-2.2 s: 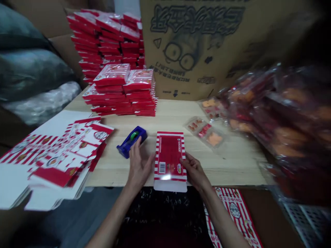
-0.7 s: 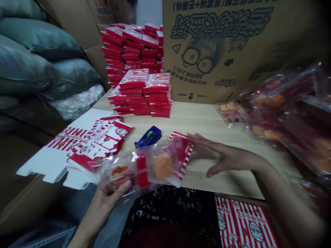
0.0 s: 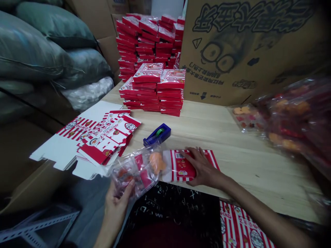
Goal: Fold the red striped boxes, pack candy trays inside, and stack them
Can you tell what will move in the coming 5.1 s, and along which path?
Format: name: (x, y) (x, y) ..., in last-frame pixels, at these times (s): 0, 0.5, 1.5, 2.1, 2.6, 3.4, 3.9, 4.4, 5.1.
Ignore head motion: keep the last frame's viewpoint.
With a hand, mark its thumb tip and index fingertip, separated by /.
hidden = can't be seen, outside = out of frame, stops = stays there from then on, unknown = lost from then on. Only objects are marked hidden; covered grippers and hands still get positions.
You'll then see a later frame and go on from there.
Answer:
red striped window box: (191, 166) (197, 171) (196, 169) (196, 174) (197, 175) (196, 177) (196, 178) (196, 179) (199, 182)
clear wrapped candy tray: (139, 170) (152, 174) (149, 171) (154, 163) (155, 164) (146, 167) (155, 172) (156, 169) (161, 165)
left hand: (135, 179)/(126, 169) (145, 180)/(149, 173) (139, 167)/(145, 164) (148, 159)/(148, 155) (147, 160)/(147, 157) (137, 170)/(134, 162) (149, 173)/(150, 174) (151, 171)/(155, 169) (156, 166)/(157, 161)
right hand: (189, 181)/(180, 151) (190, 186)/(183, 153) (189, 185)/(184, 154) (190, 189)/(183, 161) (189, 189)/(182, 163) (187, 189)/(183, 161) (188, 192)/(183, 164) stops

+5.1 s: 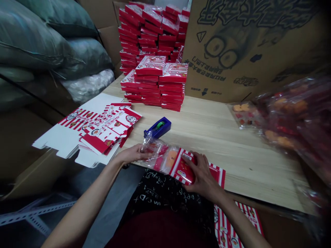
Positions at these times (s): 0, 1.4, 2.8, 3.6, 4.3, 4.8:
red striped window box: (197, 172) (197, 172) (196, 172) (196, 171) (184, 175) (183, 209)
clear wrapped candy tray: (161, 156) (162, 150) (159, 161) (164, 160) (175, 166) (188, 171)
left hand: (156, 156)/(157, 152) (156, 141)/(159, 139) (153, 156)/(150, 156) (164, 160)/(165, 152) (173, 161)/(179, 159) (184, 178)/(189, 175)
right hand: (186, 181)/(182, 157) (188, 183)/(182, 157) (184, 182)/(179, 158) (185, 182)/(181, 156) (173, 185)/(173, 156) (187, 193)/(188, 171)

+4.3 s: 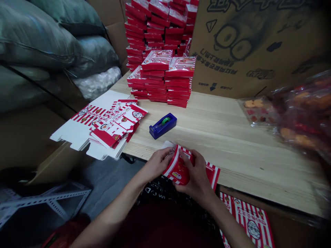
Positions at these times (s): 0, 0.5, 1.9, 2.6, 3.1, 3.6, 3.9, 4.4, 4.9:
red striped window box: (189, 170) (187, 201) (192, 201) (192, 198) (195, 199) (195, 198) (195, 200) (194, 199) (193, 202)
clear wrapped candy tray: (180, 160) (192, 166) hidden hidden hidden hidden hidden hidden hidden
left hand: (178, 156)/(184, 155) (189, 172)/(194, 169) (188, 172)/(191, 172) (187, 172)/(189, 170) (184, 179)/(192, 178) (193, 179)/(199, 176) (194, 176)/(202, 173) (190, 176)/(197, 175) (182, 190)/(196, 183)
right hand: (177, 179)/(178, 151) (191, 187)/(192, 167) (208, 181)/(208, 168) (211, 183)/(204, 175) (215, 189)/(206, 185) (211, 186)/(205, 183) (206, 185)/(199, 174) (205, 184)/(197, 173) (203, 204)/(196, 183)

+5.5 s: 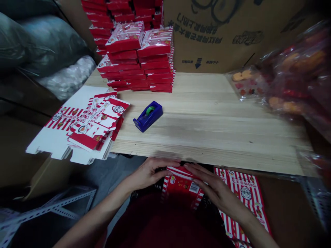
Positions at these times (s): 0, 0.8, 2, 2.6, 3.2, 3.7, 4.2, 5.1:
red striped window box: (183, 188) (181, 192) (223, 156) (207, 132) (212, 133) (191, 121) (194, 133) (224, 73)
left hand: (173, 174)/(183, 165) (169, 159)/(177, 154) (136, 129)/(137, 129) (200, 125)/(174, 106) (208, 123)/(175, 94) (195, 125)/(183, 102) (186, 135)/(185, 123) (134, 142)/(131, 130)
right hand: (194, 181)/(184, 166) (192, 169)/(186, 164) (253, 156)/(257, 141) (210, 136)/(214, 126) (209, 136)/(218, 118) (207, 137)/(194, 127) (218, 145)/(213, 130) (229, 87)/(236, 87)

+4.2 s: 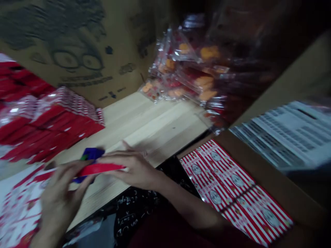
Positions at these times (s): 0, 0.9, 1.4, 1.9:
red striped window box: (101, 169) (121, 108) (115, 113) (111, 117)
flat red striped box blank: (23, 203) (23, 203) (23, 203) outside
left hand: (97, 174)/(93, 164) (62, 214)/(42, 209) unknown
right hand: (108, 172)/(98, 164) (116, 117)/(128, 111) unknown

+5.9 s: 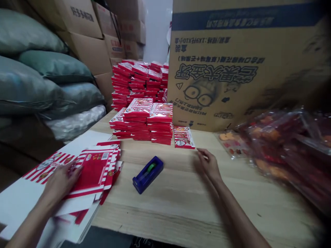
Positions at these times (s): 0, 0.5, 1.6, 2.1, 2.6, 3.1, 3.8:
red striped window box: (184, 137) (189, 151) (204, 208) (204, 213) (207, 223) (204, 222) (198, 216)
flat red striped box blank: (92, 174) (96, 168) (90, 173) stops
left hand: (82, 162)/(78, 164) (118, 179)/(117, 163) (186, 195)/(182, 177) (185, 202)/(179, 183) (185, 213)/(176, 190) (178, 212)/(174, 195) (175, 210)/(172, 197)
right hand: (197, 151)/(193, 148) (190, 172)/(187, 161) outside/(232, 234) outside outside outside outside/(228, 237)

